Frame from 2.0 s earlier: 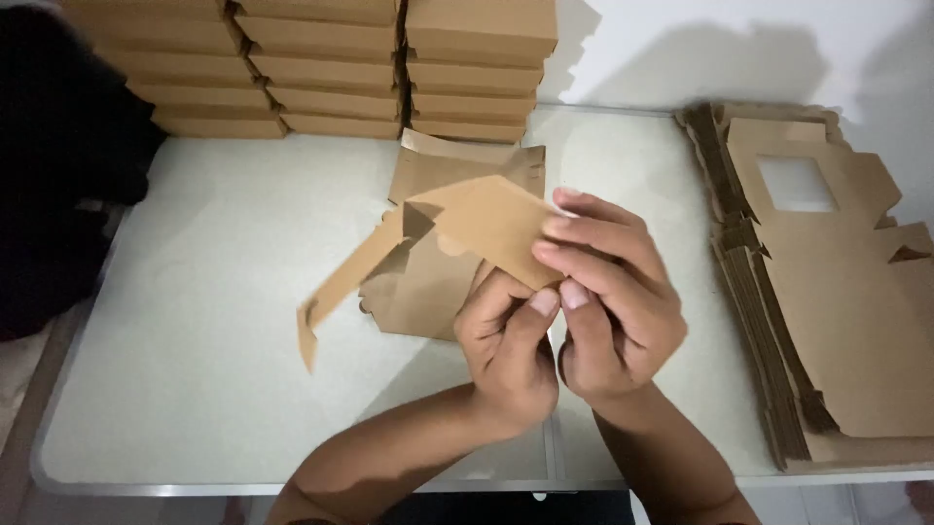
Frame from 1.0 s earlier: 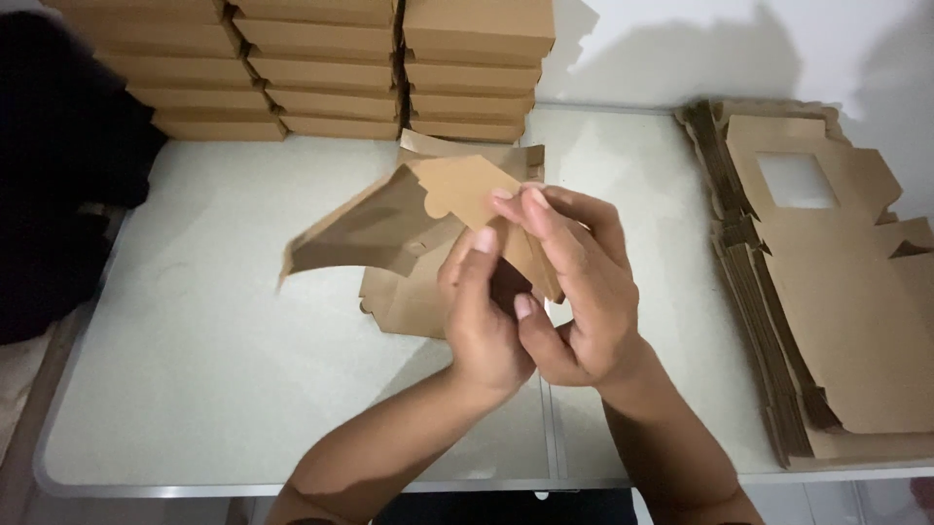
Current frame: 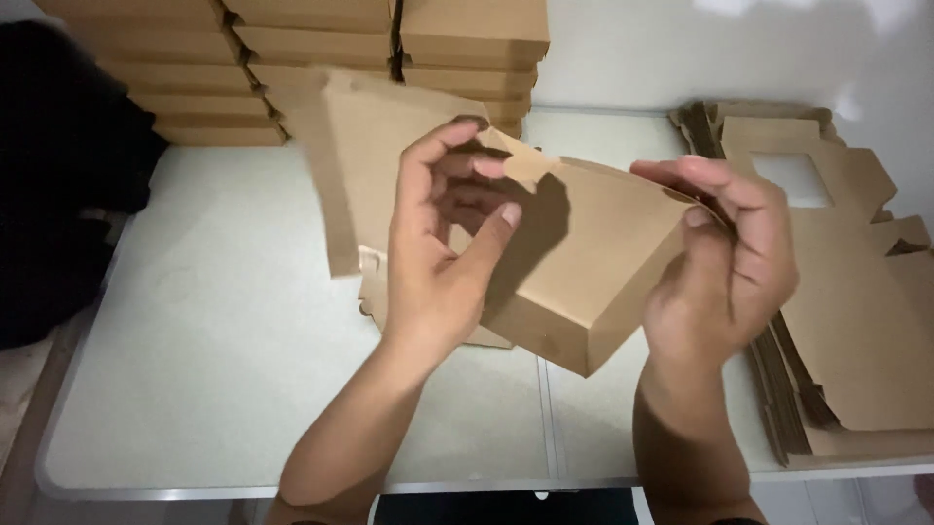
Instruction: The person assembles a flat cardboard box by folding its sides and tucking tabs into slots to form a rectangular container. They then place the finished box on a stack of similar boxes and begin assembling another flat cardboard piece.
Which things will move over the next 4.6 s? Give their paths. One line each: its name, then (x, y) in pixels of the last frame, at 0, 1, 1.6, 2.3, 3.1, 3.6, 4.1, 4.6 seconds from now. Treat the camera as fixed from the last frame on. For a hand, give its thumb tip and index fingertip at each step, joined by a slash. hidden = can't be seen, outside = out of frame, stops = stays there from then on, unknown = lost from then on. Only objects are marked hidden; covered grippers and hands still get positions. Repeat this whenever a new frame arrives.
partly folded brown cardboard box: (518, 233) (529, 212) (594, 184) (609, 233) (576, 202) (576, 204) stops
left hand: (507, 209)/(475, 134) (455, 190)/(472, 224) (546, 281)/(570, 234) (562, 285)/(586, 267) (555, 250)/(544, 260) (534, 227)/(518, 238) (524, 216)/(512, 226) (541, 217)/(525, 228)
right hand: (697, 216)/(688, 177) (612, 215)/(618, 212) (604, 216)/(618, 243) (636, 222)/(635, 236) (613, 215)/(612, 213) (594, 233)/(576, 198) (581, 238)/(551, 211) (585, 235)/(566, 210)

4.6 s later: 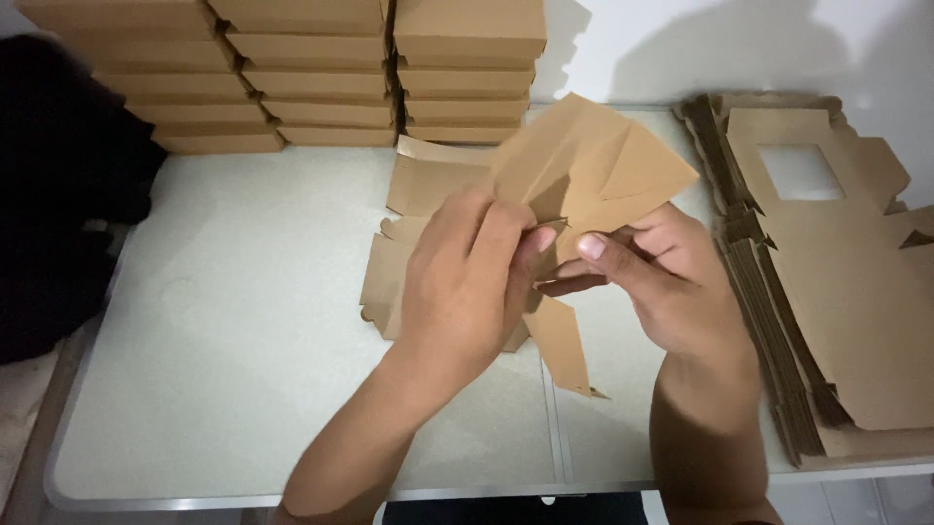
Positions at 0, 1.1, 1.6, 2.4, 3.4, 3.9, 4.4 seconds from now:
partly folded brown cardboard box: (572, 216) (565, 265) (567, 262) (564, 213) (549, 235) (522, 258) (533, 241)
left hand: (537, 226)/(522, 237) (532, 266)/(477, 282) (525, 255)/(512, 284) (534, 259)/(525, 151) (405, 181)/(431, 170) (433, 220)/(456, 221) (521, 213)/(507, 203)
right hand: (585, 242)/(566, 215) (573, 259)/(548, 243) (550, 256)/(570, 274) (555, 234)/(579, 276) (653, 189)/(647, 114) (582, 233)/(596, 176) (546, 229)/(588, 159)

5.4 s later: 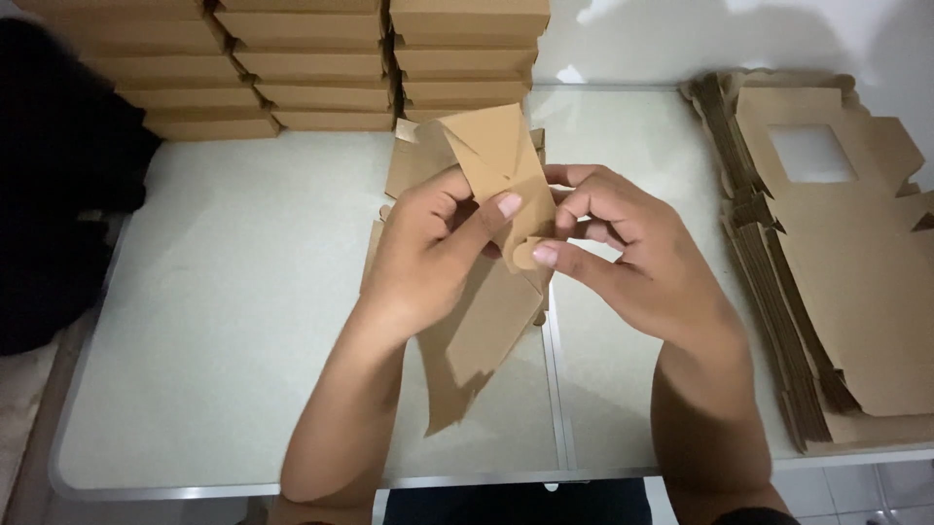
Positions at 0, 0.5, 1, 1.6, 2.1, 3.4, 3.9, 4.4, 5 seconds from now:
partly folded brown cardboard box: (496, 248) (499, 249) (496, 246) (499, 241) (506, 237) (506, 226) (502, 236) (529, 251) (530, 198)
left hand: (513, 195)/(526, 204) (507, 192)/(515, 212) (510, 197)/(527, 214) (526, 209)/(541, 231) (527, 216)/(551, 228) (521, 254)/(577, 219) (512, 252)/(539, 272) (536, 328)/(545, 324) (541, 317)/(537, 324)
right hand: (539, 250)/(565, 248) (560, 215)/(576, 228) (556, 208)/(575, 229) (557, 203)/(572, 217) (559, 211)/(571, 188) (572, 242)/(561, 176) (544, 251)/(538, 162) (613, 368)/(587, 109) (578, 353)/(608, 110)

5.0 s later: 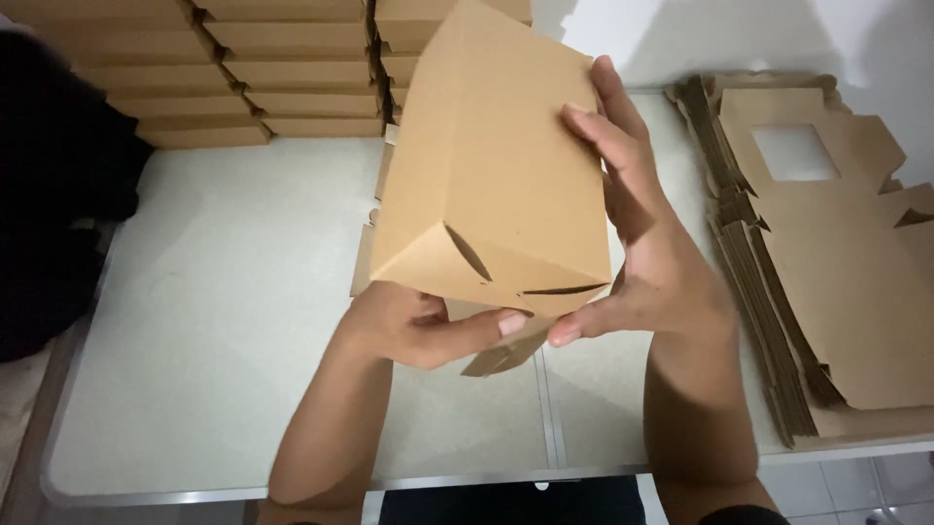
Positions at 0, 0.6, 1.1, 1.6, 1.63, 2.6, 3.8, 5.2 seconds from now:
partly folded brown cardboard box: (504, 197) (507, 233) (484, 246) (450, 248) (446, 249) (499, 264) (463, 145) (471, 235)
left hand: (517, 312)/(514, 319) (499, 294)/(474, 295) (433, 151)/(463, 164) (364, 132)/(414, 139) (358, 132)/(401, 135) (448, 193)/(407, 199) (551, 307)/(501, 249) (446, 298)/(438, 305)
right hand: (553, 347)/(574, 110) (527, 308)/(547, 170) (574, 226)/(582, 200) (508, 320)/(519, 193) (506, 346)/(510, 196) (581, 200)/(577, 210) (543, 168)/(569, 136) (495, 301)/(501, 301)

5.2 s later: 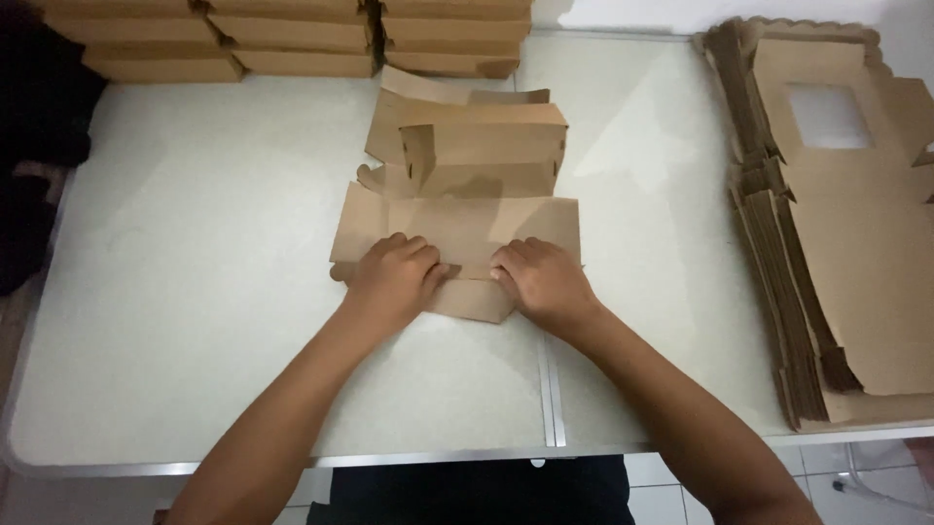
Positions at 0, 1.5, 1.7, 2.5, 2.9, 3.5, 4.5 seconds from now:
partly folded brown cardboard box: (470, 197) (468, 192) (468, 194) (455, 185) (455, 184) (453, 181) (452, 168)
left hand: (441, 266)/(431, 274) (446, 276)/(436, 268) (440, 274)/(429, 270) (416, 268)/(405, 260) (410, 257)/(393, 255) (396, 266)/(387, 249) (409, 251)/(400, 242)
right hand: (494, 272)/(500, 272) (504, 269)/(525, 257) (515, 264)/(530, 255) (538, 257)/(547, 219) (522, 249)/(530, 219) (550, 250)/(553, 213) (552, 242)/(553, 220)

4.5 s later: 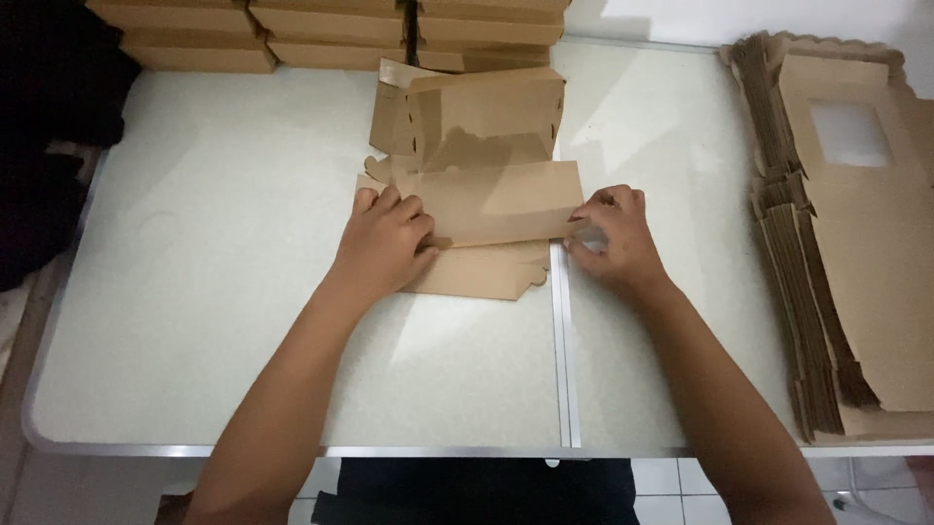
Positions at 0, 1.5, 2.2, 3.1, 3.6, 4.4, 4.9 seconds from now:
partly folded brown cardboard box: (479, 166) (530, 187) (562, 183) (566, 169) stops
left hand: (433, 246)/(424, 237) (489, 249)/(484, 256) (482, 248)/(482, 254) (481, 255)/(498, 242) (519, 307)/(525, 251) (519, 290)/(503, 245) (510, 284)/(495, 246)
right hand: (573, 244)/(576, 223) (577, 231)/(567, 241) (549, 250)/(551, 254) (541, 242)/(533, 236) (538, 255)/(536, 254) (550, 261)/(546, 253) (567, 255)/(568, 249)

